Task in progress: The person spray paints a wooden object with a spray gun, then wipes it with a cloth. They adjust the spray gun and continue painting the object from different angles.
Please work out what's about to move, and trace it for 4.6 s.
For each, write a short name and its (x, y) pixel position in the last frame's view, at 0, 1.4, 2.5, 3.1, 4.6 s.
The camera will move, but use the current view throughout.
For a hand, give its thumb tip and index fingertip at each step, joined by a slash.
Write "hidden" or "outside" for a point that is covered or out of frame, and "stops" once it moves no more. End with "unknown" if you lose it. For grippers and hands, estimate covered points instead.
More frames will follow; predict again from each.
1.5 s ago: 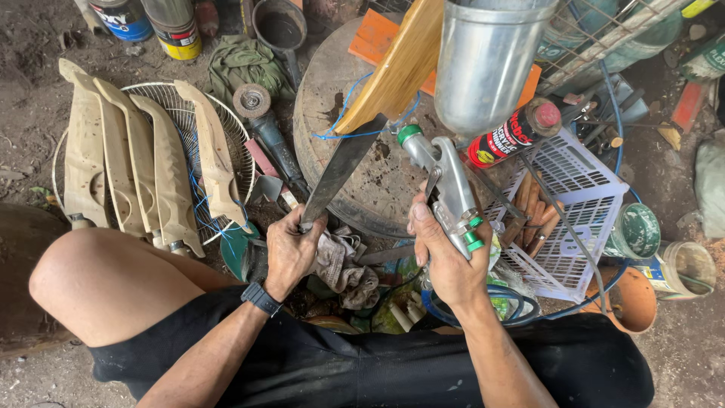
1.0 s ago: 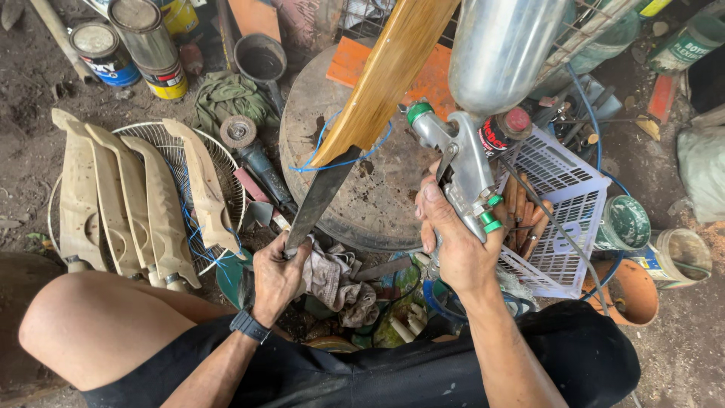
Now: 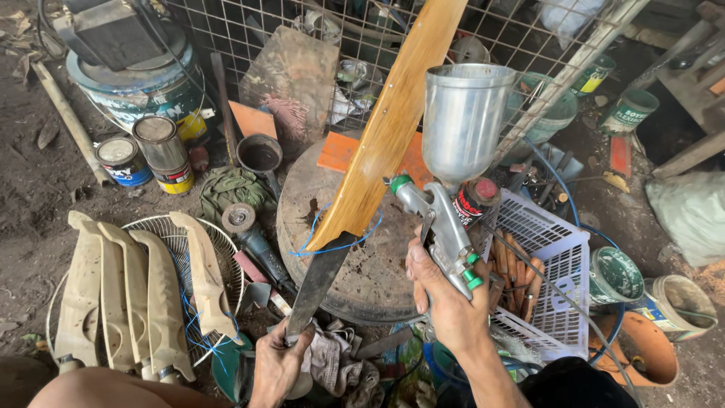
silver spray gun with metal cup and green knobs: (445, 210) (464, 183) (383, 273) (440, 236) (478, 228)
machete with varnished wooden sheath: (372, 168) (345, 172) (339, 183) (367, 164) (379, 176)
left hand: (309, 331)/(312, 321) (297, 327)/(296, 312) (282, 304)/(271, 302) (276, 309)/(266, 302) (291, 312)/(277, 309)
right hand: (419, 251)/(413, 242) (432, 230)/(424, 202) (370, 319)/(370, 303) (412, 281)/(411, 264) (441, 269)/(439, 256)

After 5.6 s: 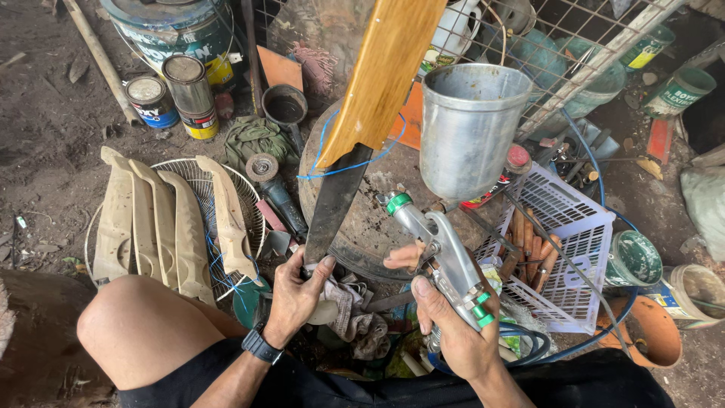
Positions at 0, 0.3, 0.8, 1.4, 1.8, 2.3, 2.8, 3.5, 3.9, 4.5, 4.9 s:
silver spray gun with metal cup and green knobs: (444, 238) (423, 233) (435, 222) (505, 174) (563, 119) (620, 95) (612, 118) (698, 43) (611, 131) (490, 196) (499, 161)
machete with varnished wooden sheath: (365, 111) (364, 108) (367, 109) (370, 113) (368, 116) (372, 141) (368, 146) (368, 150) (351, 153) (340, 194) (353, 203)
left hand: (333, 262)/(331, 252) (333, 258)/(332, 246) (336, 261)/(334, 247) (333, 263)/(333, 255) (330, 267)/(330, 263) (317, 283)/(320, 275) (314, 281)/(316, 284) (308, 294)/(310, 285) (306, 297)/(308, 288) (270, 299)/(279, 315) (277, 301)/(283, 317)
right hand: (423, 279)/(414, 247) (409, 279)/(401, 253) (413, 268)/(408, 241) (466, 219)/(463, 202) (505, 173)/(508, 153) (555, 148)/(556, 114) (552, 167)/(548, 148) (606, 101)/(614, 79) (544, 180)/(545, 142) (447, 238)/(451, 205) (460, 198)/(463, 172)

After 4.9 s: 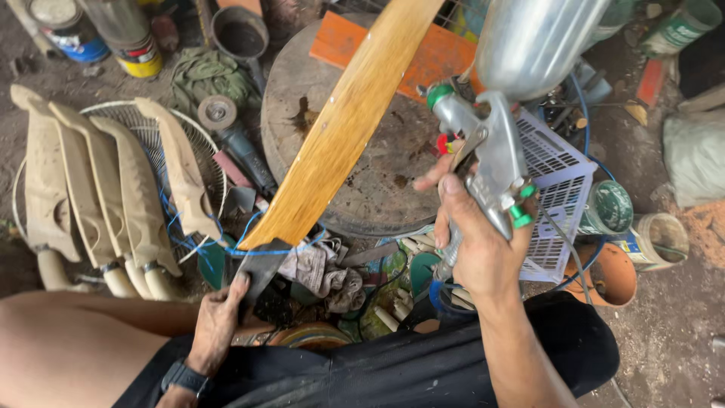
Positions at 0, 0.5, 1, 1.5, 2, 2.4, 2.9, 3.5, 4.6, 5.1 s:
silver spray gun with metal cup and green knobs: (501, 134) (551, 95) (558, 112) (677, 72) (639, 66) (519, 128) (458, 159) (572, 98) (428, 180) (515, 147)
left hand: (243, 279)/(253, 292) (242, 285)/(244, 295) (239, 291)/(242, 299) (237, 294)/(236, 298) (239, 292)/(238, 294) (240, 289)/(246, 294) (240, 284)/(248, 308) (242, 283)/(248, 306) (242, 278)/(249, 308) (236, 271)/(257, 292)
right hand: (451, 181)/(455, 146) (494, 141)/(495, 127) (498, 161)/(500, 146) (599, 109)/(603, 86) (563, 119)/(563, 103) (474, 179)/(469, 166) (427, 206)/(417, 185) (501, 156)/(505, 123) (399, 230)/(398, 204) (459, 201)/(461, 160)

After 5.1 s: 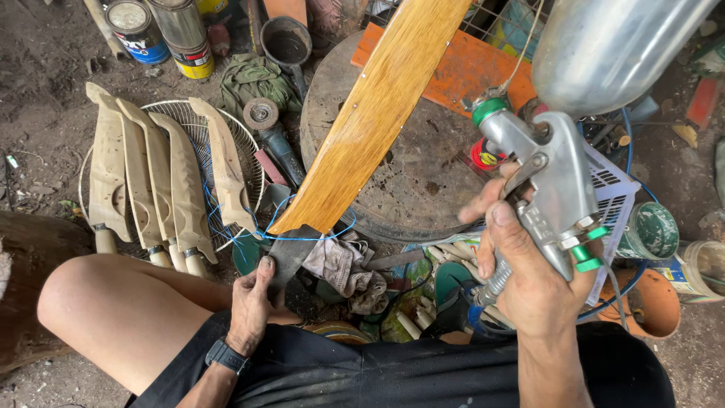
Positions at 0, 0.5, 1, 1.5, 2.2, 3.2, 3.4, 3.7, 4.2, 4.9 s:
silver spray gun with metal cup and green knobs: (563, 156) (471, 199) (482, 202) (477, 215) (486, 196) (440, 203) (468, 192) (462, 173) (395, 186) (361, 192)
machete with varnished wooden sheath: (346, 159) (335, 152) (348, 133) (352, 119) (367, 89) (338, 74) (339, 67) (347, 66) (338, 72) (314, 84)
left hand: (268, 260)/(285, 283) (264, 253)/(281, 283) (315, 256)/(290, 226) (322, 235)/(311, 207) (343, 221)/(334, 205) (347, 224)/(329, 208) (343, 228)/(316, 206) (348, 228)/(317, 209) (349, 226)/(315, 204) (348, 218)/(309, 187)
right hand: (500, 207)/(505, 167) (438, 248)/(439, 221) (452, 247)/(445, 207) (439, 264)/(440, 231) (438, 243)/(448, 201) (405, 248)/(403, 213) (424, 253)/(441, 197) (414, 231)/(424, 195) (368, 244)/(377, 217) (343, 248)/(352, 225)

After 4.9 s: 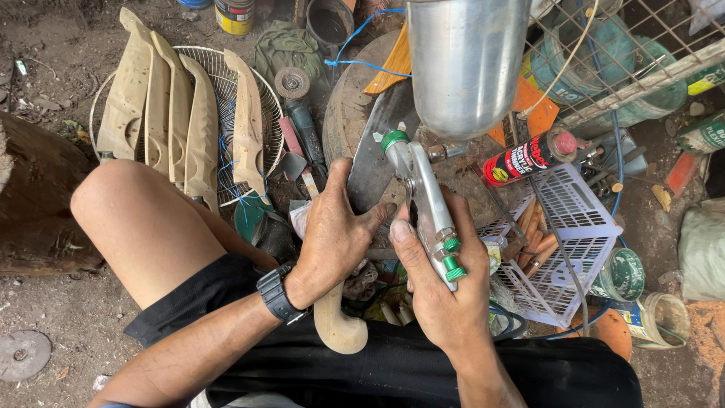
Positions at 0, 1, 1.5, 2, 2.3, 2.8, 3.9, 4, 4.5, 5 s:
silver spray gun with metal cup and green knobs: (426, 176) (518, 161) (542, 157) (656, 147) (643, 133) (517, 180) (604, 151) (633, 141) outside (713, 147)
machete with varnished wooden sheath: (397, 66) (413, 51) (419, 54) (405, 60) (400, 63) (387, 65) (400, 79) (400, 83) (412, 97) (406, 105)
left hand: (394, 202)/(363, 163) (395, 209)/(367, 185) (376, 218)/(375, 192) (360, 183)/(355, 207) (339, 184)/(356, 216) (335, 177)/(356, 212) (324, 189)/(331, 221) (319, 193)/(326, 225) (317, 200)/(316, 230) (313, 197)/(305, 231)
right hand: (398, 224)/(407, 206) (464, 203)/(475, 177) (488, 204)/(489, 178) (575, 191)/(590, 141) (558, 189)/(572, 146) (478, 222)/(475, 202) (541, 192)/(541, 165) (562, 181)/(566, 154) outside (635, 187)/(629, 165)

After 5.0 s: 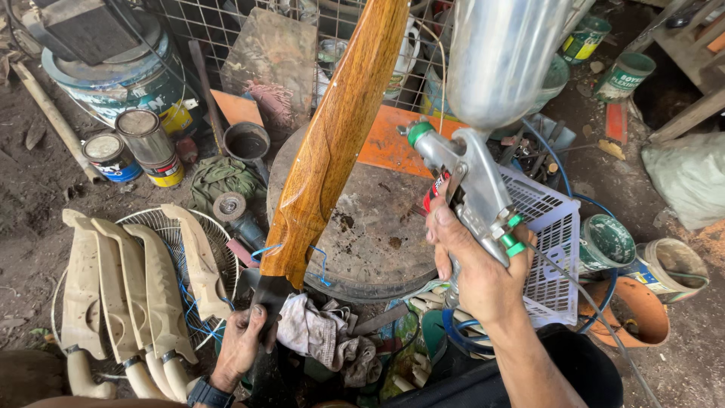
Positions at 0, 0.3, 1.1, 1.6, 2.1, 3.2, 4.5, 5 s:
silver spray gun with metal cup and green knobs: (477, 162) (462, 188) (525, 115) (454, 191) (414, 234) (428, 202) (436, 206) (512, 170)
machete with varnished wooden sheath: (314, 190) (304, 184) (314, 207) (305, 204) (294, 202) (300, 201) (303, 199) (310, 192)
left hand: (259, 305)/(269, 338) (250, 305)/(257, 332) (239, 309)/(245, 332) (239, 304)/(244, 332) (235, 302)/(248, 328) (248, 299)/(257, 317) (257, 302)/(252, 297) (255, 301)/(259, 309)
right hand: (444, 212)/(439, 194) (432, 233)/(423, 209) (477, 164)/(478, 150) (427, 231)/(421, 218) (394, 273)/(388, 255) (396, 248)/(394, 218) (401, 251)/(399, 229) (463, 217)/(466, 176)

